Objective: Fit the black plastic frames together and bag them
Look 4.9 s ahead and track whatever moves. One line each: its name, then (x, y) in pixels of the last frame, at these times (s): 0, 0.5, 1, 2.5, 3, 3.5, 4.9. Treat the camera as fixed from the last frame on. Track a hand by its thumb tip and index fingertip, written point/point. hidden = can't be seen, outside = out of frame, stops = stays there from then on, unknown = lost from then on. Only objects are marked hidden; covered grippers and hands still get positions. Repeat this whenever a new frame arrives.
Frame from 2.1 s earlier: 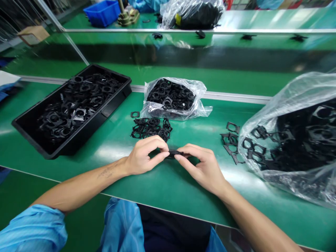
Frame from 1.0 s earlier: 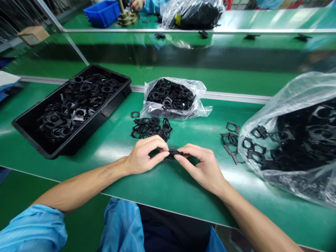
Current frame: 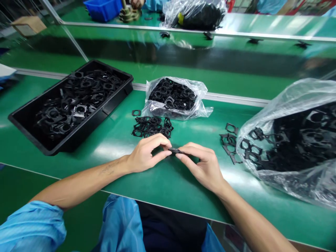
right hand: (177, 153)/(171, 153) (177, 152)/(171, 152) (174, 153)/(170, 155) (176, 150)/(175, 152) (179, 150)/(174, 149) (180, 148)/(180, 147) (176, 153)/(174, 156)

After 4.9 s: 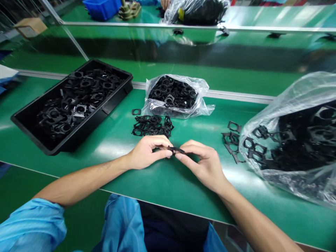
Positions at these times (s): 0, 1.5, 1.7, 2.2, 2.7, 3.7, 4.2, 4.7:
black plastic frame assembly: (175, 150) (172, 164) (175, 164) (178, 152) (178, 154) (176, 149) stops
left hand: (173, 152)/(172, 154) (168, 161)/(164, 160) (172, 162)/(168, 162) (177, 154)/(173, 152) (176, 156)/(174, 155) (175, 148)/(170, 145) (176, 146)/(170, 146) (174, 149)/(170, 148)
right hand: (176, 152)/(175, 156) (175, 169)/(174, 166) (181, 172)/(177, 166) (179, 148)/(178, 156) (179, 150)/(177, 159) (177, 152)/(178, 151) (175, 153)/(175, 155) (178, 151)/(173, 152)

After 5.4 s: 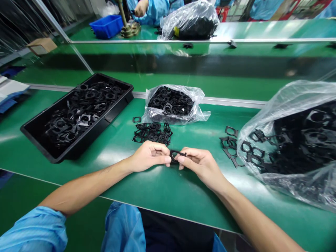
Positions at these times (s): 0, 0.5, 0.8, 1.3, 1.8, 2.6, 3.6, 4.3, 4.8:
left hand: (174, 160)/(169, 161) (175, 161)/(167, 161) (175, 159)/(165, 159) (175, 161)/(171, 159) (174, 158)/(170, 156) (174, 156)/(169, 154) (173, 154)/(169, 153) (172, 149)/(169, 148) (170, 153)/(172, 146)
right hand: (176, 156)/(179, 165) (175, 155)/(176, 164) (176, 153)/(176, 164) (176, 152)/(180, 167) (177, 152)/(180, 165) (175, 153)/(177, 165) (175, 153)/(174, 158) (176, 154)/(172, 151) (175, 155)/(174, 149)

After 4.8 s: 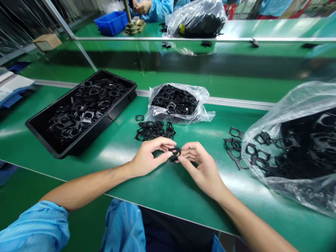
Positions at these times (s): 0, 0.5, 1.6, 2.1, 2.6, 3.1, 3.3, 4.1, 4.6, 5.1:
black plastic frame assembly: (175, 154) (175, 157) (176, 158) (176, 158) (176, 159) (176, 155) (176, 154) (176, 152) (177, 154) (147, 119)
left hand: (172, 153)/(175, 146) (173, 153)/(173, 153) (174, 155)/(173, 150) (174, 156)/(173, 152) (173, 154)/(173, 154) (174, 155)/(172, 152) (174, 154)/(172, 151) (172, 152)/(176, 147) (174, 157)/(178, 151) (143, 116)/(146, 118)
right hand: (178, 156)/(177, 149) (174, 160)/(174, 160) (175, 161)/(172, 165) (175, 161)/(172, 164) (174, 161)/(172, 165) (176, 158)/(174, 159) (179, 155)/(174, 158) (178, 155)/(177, 148) (181, 151)/(180, 147) (186, 149)/(183, 151)

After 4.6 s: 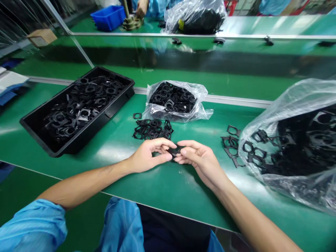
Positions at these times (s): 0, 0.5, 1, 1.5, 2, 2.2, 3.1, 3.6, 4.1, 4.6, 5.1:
black plastic frame assembly: (175, 151) (144, 116) hidden hidden hidden hidden hidden hidden hidden hidden hidden
black plastic square frame: (210, 161) (210, 161) (210, 161) (195, 151) (182, 155) (182, 155) (182, 144) (182, 149) (178, 150) stops
left hand: (172, 154)/(176, 149) (140, 113)/(143, 115) (150, 128)/(153, 126) (173, 152)/(179, 153) (170, 152)/(175, 151) (170, 148)/(179, 145) (175, 145)/(173, 146) (177, 150)/(177, 148) (175, 148)/(177, 149) stops
right hand: (179, 149)/(177, 144) (184, 146)/(180, 149) (209, 147)/(206, 146) (200, 152)/(198, 151) (183, 152)/(183, 155) (182, 153)/(183, 154) (184, 148)/(183, 137) (182, 147)/(180, 141) (179, 152)/(176, 145) stops

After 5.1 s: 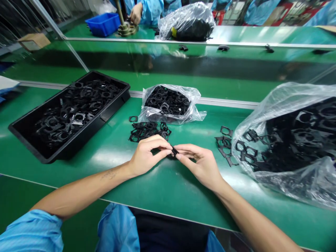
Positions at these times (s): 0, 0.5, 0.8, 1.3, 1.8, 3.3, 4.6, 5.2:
right hand: (174, 154)/(171, 148) (175, 153)/(174, 150) (173, 153)/(174, 151) (173, 154)/(173, 154) (174, 154)/(174, 153) (174, 154)/(173, 152) (173, 155)/(177, 155) (173, 156)/(178, 153)

